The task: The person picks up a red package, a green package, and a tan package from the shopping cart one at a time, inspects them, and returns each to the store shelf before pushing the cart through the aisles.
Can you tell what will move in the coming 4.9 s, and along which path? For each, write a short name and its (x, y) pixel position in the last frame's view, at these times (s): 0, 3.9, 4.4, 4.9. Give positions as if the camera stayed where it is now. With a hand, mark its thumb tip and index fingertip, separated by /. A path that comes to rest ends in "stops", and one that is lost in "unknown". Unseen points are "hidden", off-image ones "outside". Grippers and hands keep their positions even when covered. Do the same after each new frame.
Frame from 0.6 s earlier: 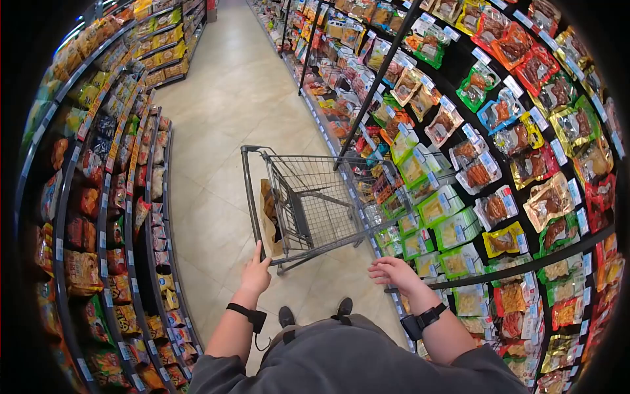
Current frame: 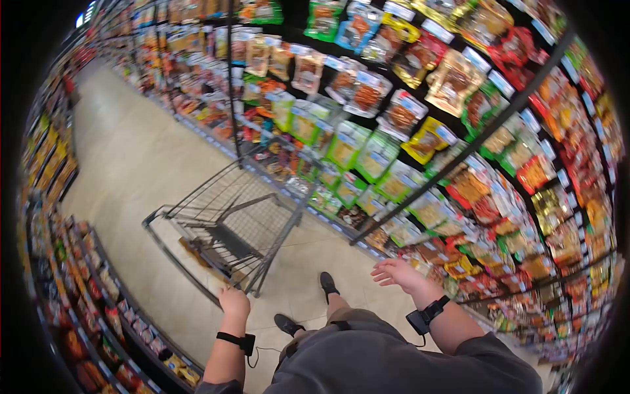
gray wire shopping cart: (228, 229) (342, 301) (360, 324) (363, 328)
left hand: (245, 296)/(239, 297) (272, 380)/(261, 365) (304, 387)/(304, 376) (287, 379)/(283, 374)
right hand: (381, 266)/(375, 268) (429, 377)/(423, 376) (353, 393)/(357, 391) (376, 391)/(381, 386)

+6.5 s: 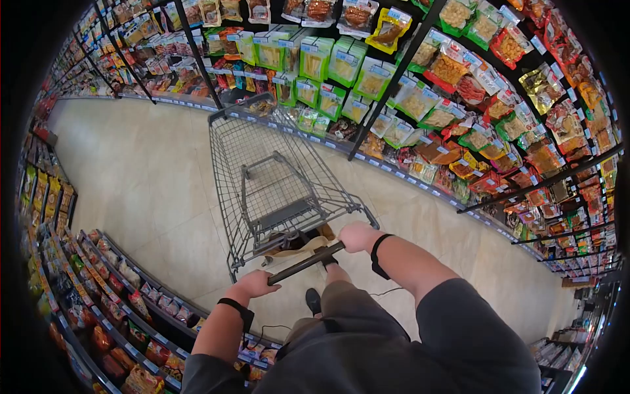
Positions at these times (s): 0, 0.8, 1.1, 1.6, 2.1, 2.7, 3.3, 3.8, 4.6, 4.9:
gray wire shopping cart: (276, 192) (239, 149) (218, 141) (182, 127) (154, 115) (125, 110) (107, 106) (100, 101) (84, 104) (80, 105)
left hand: (279, 290)/(269, 286) (254, 250)/(246, 248) (226, 232)/(218, 233) (182, 198)/(176, 201) (155, 160)/(152, 168) (130, 143)/(129, 148) (108, 128)/(108, 133) (98, 119)/(98, 124) (84, 115)/(84, 118) (80, 114)/(80, 118)
right hand: (351, 246)/(350, 245) (316, 192)/(315, 192) (287, 176)/(286, 178) (232, 151)/(231, 152) (197, 121)/(198, 123) (160, 101)/(161, 104) (134, 96)/(134, 97) (120, 91)/(121, 92) (99, 92)/(100, 92) (94, 93)/(95, 93)

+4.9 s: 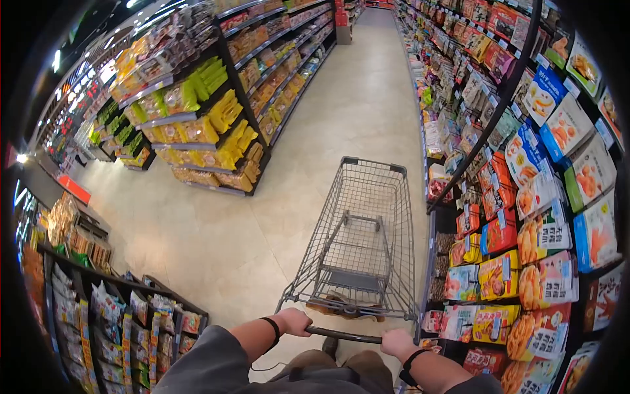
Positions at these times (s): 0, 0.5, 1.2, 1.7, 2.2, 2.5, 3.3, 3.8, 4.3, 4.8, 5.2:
gray wire shopping cart: (361, 242) (366, 161) (363, 96) (364, 68) (360, 55) (361, 47) (365, 36) (367, 29) (370, 24) (370, 21) (372, 18)
left hand: (309, 335)/(303, 328) (325, 236)/(317, 233) (339, 132)/(333, 135) (344, 90)/(343, 93) (346, 70)/(345, 72) (348, 57)/(350, 59) (351, 42)/(352, 44) (356, 33)/(356, 35) (359, 28)/(359, 30) (362, 24)/(362, 25) (364, 22)/(364, 23)
right hand: (384, 344)/(385, 341) (395, 236)/(395, 236) (390, 134)/(391, 137) (385, 89)/(385, 91) (381, 73)/(382, 75) (379, 61)/(380, 62) (377, 42)/(378, 44) (378, 35)/(379, 36) (379, 28)/(379, 29) (380, 25)/(381, 26) (381, 22)/(381, 23)

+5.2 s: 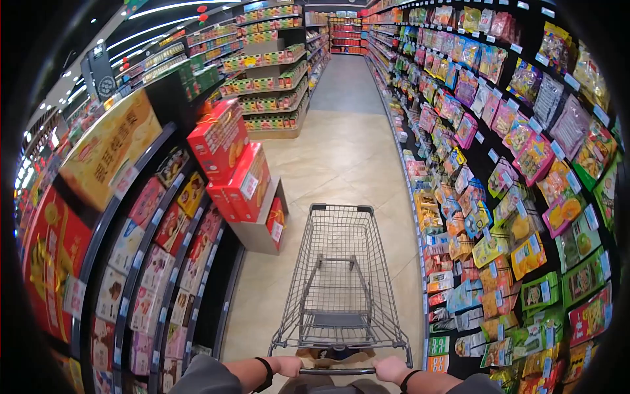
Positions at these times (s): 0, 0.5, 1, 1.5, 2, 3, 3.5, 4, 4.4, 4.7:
gray wire shopping cart: (340, 282) (345, 204) (339, 156) (330, 128) (314, 115) (271, 107) (253, 105) (233, 104) (215, 105) (208, 106)
left hand: (297, 374)/(297, 373) (311, 282)/(311, 283) (319, 206)/(318, 208) (321, 165)/(319, 168) (317, 146)/(316, 149) (291, 124)/(290, 126) (273, 118)/(273, 120) (252, 113)/(251, 116) (230, 114)/(230, 116) (219, 114)/(219, 116)
right hand: (379, 371)/(379, 368) (383, 276)/(383, 275) (377, 202)/(378, 203) (367, 154)/(368, 157) (353, 132)/(354, 134) (311, 107)/(312, 110) (291, 102)/(291, 104) (266, 100)/(267, 101) (244, 98)/(246, 99) (235, 100)/(236, 100)

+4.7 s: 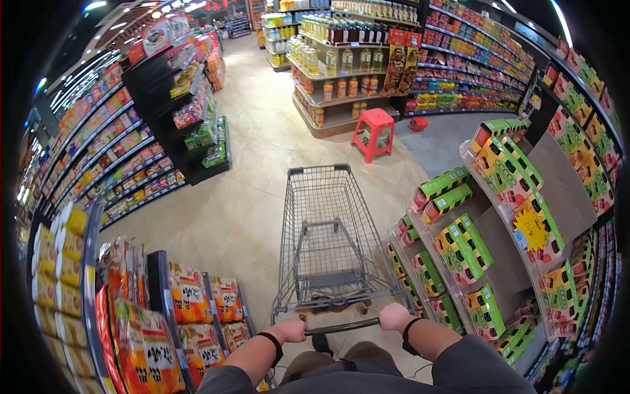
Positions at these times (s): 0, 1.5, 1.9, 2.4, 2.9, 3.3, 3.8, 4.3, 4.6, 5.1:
gray wire shopping cart: (329, 244) (358, 146) (374, 142) (404, 137) (424, 127) (439, 120) (460, 116) (473, 112) (481, 108) (494, 110)
left hand: (303, 337)/(302, 334) (307, 185)/(308, 185) (317, 169)/(319, 168) (342, 145)/(343, 146) (371, 129)/(372, 130) (395, 122)/(396, 124) (423, 115)/(423, 117) (443, 110)/(443, 112) (457, 108)/(457, 110) (473, 105)/(473, 107)
right hand: (385, 323)/(388, 322) (368, 211)/(368, 211) (367, 199)/(368, 201) (382, 180)/(381, 183) (406, 160)/(406, 163) (425, 150)/(426, 153) (452, 139)/(453, 142) (470, 130)/(470, 133) (481, 124)/(480, 126) (494, 121)/(493, 123)

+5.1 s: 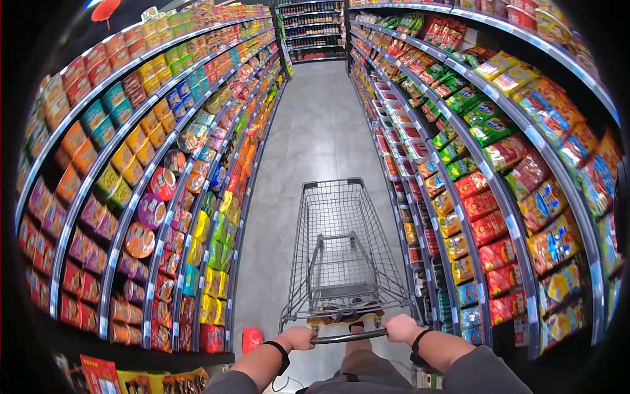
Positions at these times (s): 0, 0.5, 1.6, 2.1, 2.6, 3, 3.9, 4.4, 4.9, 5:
gray wire shopping cart: (341, 256) (332, 174) (325, 93) (322, 77) (320, 68) (321, 61) (319, 51) (320, 48) stops
left hand: (311, 346)/(311, 340) (303, 245)/(304, 242) (306, 117)/(306, 119) (308, 93)/(308, 95) (311, 78)/(311, 80) (312, 69)/(310, 72) (312, 56)/(310, 58) (311, 52)/(310, 54) stops
right hand: (391, 333)/(390, 330) (373, 233)/(373, 234) (344, 109)/(344, 110) (338, 88)/(338, 89) (336, 76)/(336, 77) (332, 67)/(332, 69) (328, 55)/(329, 56) (326, 51)/(327, 52) stops

